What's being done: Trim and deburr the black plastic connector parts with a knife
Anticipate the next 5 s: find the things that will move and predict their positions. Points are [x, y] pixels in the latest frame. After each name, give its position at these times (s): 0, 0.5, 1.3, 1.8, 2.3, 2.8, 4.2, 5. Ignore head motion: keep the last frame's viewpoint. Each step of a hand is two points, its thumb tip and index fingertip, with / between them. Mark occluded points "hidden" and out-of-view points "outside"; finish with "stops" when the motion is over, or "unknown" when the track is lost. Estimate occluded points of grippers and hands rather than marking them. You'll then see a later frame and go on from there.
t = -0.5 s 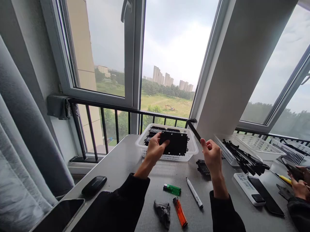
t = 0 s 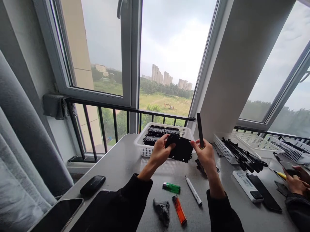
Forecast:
black plastic connector plate: [179, 148] [177, 151] [182, 144] [180, 146] [180, 147] [178, 153] [175, 144] [181, 138]
left hand: [178, 146]/[177, 141] [179, 142]/[173, 137] [178, 143]/[176, 136] [176, 140]/[174, 138] [173, 142]/[174, 142] [181, 147]/[177, 143] [176, 141]/[170, 139] [174, 137]/[169, 135]
right hand: [190, 141]/[194, 145] [190, 142]/[192, 148] [194, 139]/[196, 138] [188, 141]/[192, 143] [188, 142]/[191, 142] [188, 144]/[190, 148] [194, 138]/[191, 147] [192, 143]/[193, 137]

